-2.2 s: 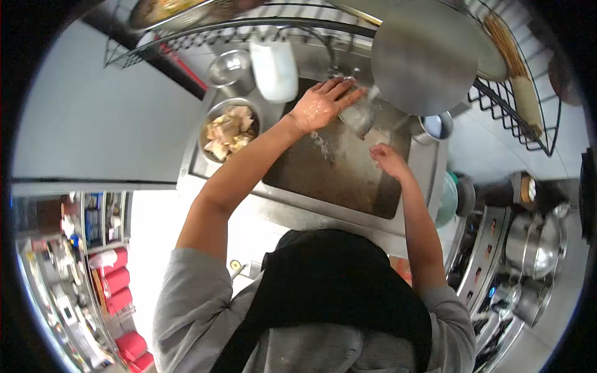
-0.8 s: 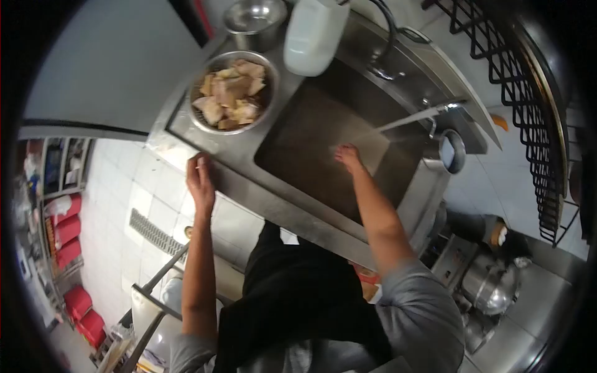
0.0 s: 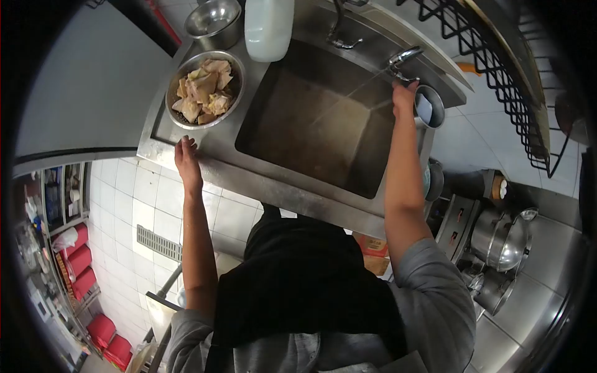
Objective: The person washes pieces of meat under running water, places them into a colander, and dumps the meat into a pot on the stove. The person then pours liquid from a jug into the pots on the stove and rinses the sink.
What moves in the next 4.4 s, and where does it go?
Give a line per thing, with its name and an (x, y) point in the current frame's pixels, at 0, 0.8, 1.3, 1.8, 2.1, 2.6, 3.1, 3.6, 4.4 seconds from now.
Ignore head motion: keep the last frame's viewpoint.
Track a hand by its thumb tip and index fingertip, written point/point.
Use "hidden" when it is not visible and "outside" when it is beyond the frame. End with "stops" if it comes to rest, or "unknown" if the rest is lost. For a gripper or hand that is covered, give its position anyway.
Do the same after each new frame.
round steel colander: (205, 90) (210, 91) (282, 101) (307, 118) (329, 104) (362, 111) (341, 106) (297, 111) (300, 103)
pile of meat pieces: (204, 90) (209, 93) (278, 101) (301, 117) (323, 104) (357, 110) (336, 107) (290, 110) (294, 100)
left hand: (183, 140)/(190, 138) (186, 117)/(194, 113) (235, 119)/(239, 119) (263, 137)/(266, 137) (291, 118)/(293, 116) (335, 102)/(336, 103) (304, 102)/(306, 104) (251, 122)/(250, 123) (250, 108)/(254, 106)
right hand: (395, 82)/(416, 76) (356, 212)/(365, 200) (376, 176)/(388, 163) (403, 88)/(411, 77) (397, 93)/(394, 92) (383, 66)/(370, 63) (386, 85)/(383, 80) (403, 90)/(403, 89) (411, 187)/(412, 178)

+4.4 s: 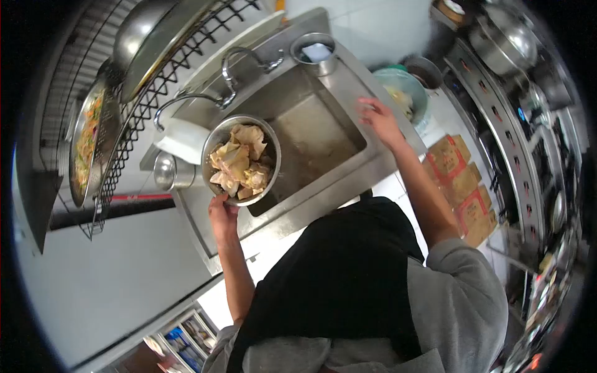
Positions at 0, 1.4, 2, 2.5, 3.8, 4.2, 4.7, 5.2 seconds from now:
round steel colander: (242, 160) (333, 113) (453, 16) hidden hidden hidden hidden hidden
pile of meat pieces: (240, 162) (328, 113) (454, 16) hidden hidden hidden hidden hidden
left hand: (223, 194)/(225, 190) (321, 144)/(314, 134) (446, 23)/(439, 20) unknown
right hand: (364, 108)/(360, 103) (496, 224)/(495, 223) (503, 210)/(502, 212) (497, 220)/(494, 222) (502, 179)/(499, 180) (507, 176)/(503, 178) (504, 182)/(502, 183) (515, 198)/(512, 199)

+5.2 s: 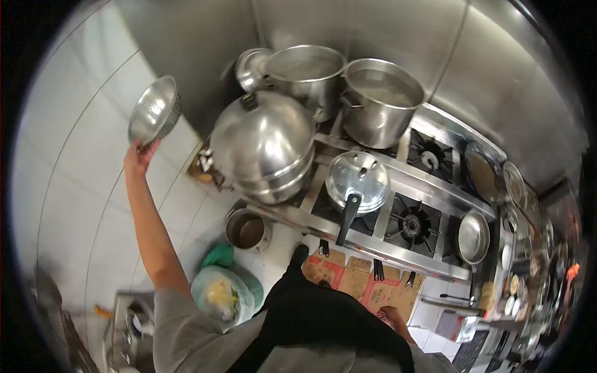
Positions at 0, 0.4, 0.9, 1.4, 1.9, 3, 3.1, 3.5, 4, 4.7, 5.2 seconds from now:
round steel colander: (155, 112) (158, 295) outside outside outside outside stops
left hand: (141, 138)/(143, 136) (155, 323)/(157, 316) outside outside outside outside outside outside outside (112, 371)/(107, 368) outside
right hand: (380, 309)/(378, 310) (379, 309)/(380, 309) (271, 323)/(273, 320) (213, 360)/(212, 357) outside (136, 365)/(133, 362) (145, 368)/(142, 365) outside outside outside outside

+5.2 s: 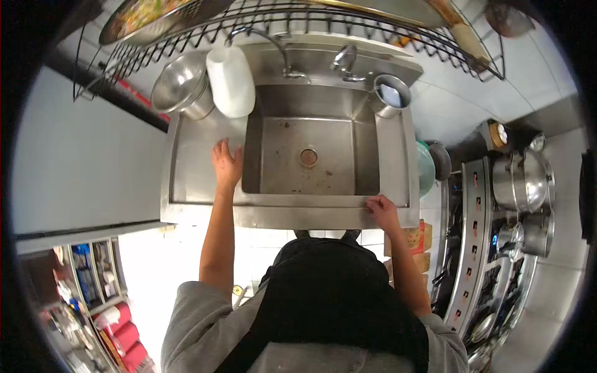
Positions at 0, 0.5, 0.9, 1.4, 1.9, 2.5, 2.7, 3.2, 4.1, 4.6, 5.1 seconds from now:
left hand: (239, 146)/(225, 137) (243, 161)/(221, 148) stops
right hand: (370, 201)/(369, 201) (316, 168)/(318, 158) (286, 136)/(287, 123) (314, 159)/(311, 153) (364, 82)/(368, 73) (309, 106)/(308, 113) (315, 138)/(314, 142) (328, 172)/(328, 168) (326, 158)/(323, 154) (308, 166)/(307, 160) (319, 166)/(315, 163)

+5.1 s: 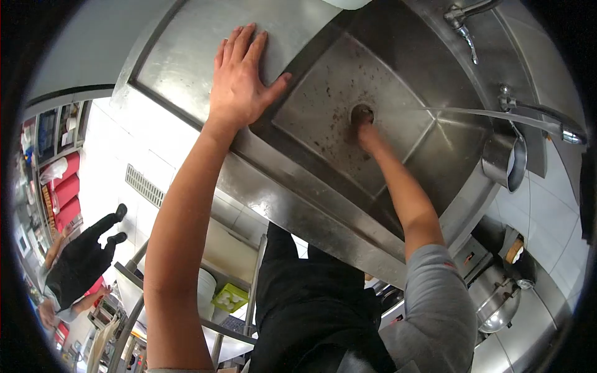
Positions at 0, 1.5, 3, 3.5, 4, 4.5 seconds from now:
round sink drain strainer: (360, 116) (343, 121) (360, 114) stops
right hand: (362, 131)/(361, 124) (337, 129)/(337, 116) unknown

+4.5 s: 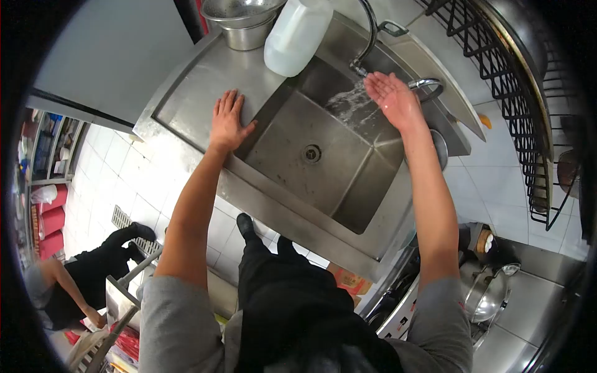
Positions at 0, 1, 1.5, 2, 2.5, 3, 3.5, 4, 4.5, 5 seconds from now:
left hand: (253, 122)/(241, 95) (251, 128)/(236, 101) (252, 118)/(240, 93) (252, 119)/(241, 94) (253, 120)/(240, 93) (340, 100)/(341, 101) (421, 124)/(412, 131) (423, 118)/(415, 124) (354, 113)/(355, 118) (370, 101)/(376, 82)
right hand: (390, 73)/(372, 76) (389, 83)/(379, 78) (394, 141)/(376, 147) (396, 82)/(396, 86) (410, 108)/(399, 102) (361, 124)/(362, 115) (329, 226)/(337, 225) stops

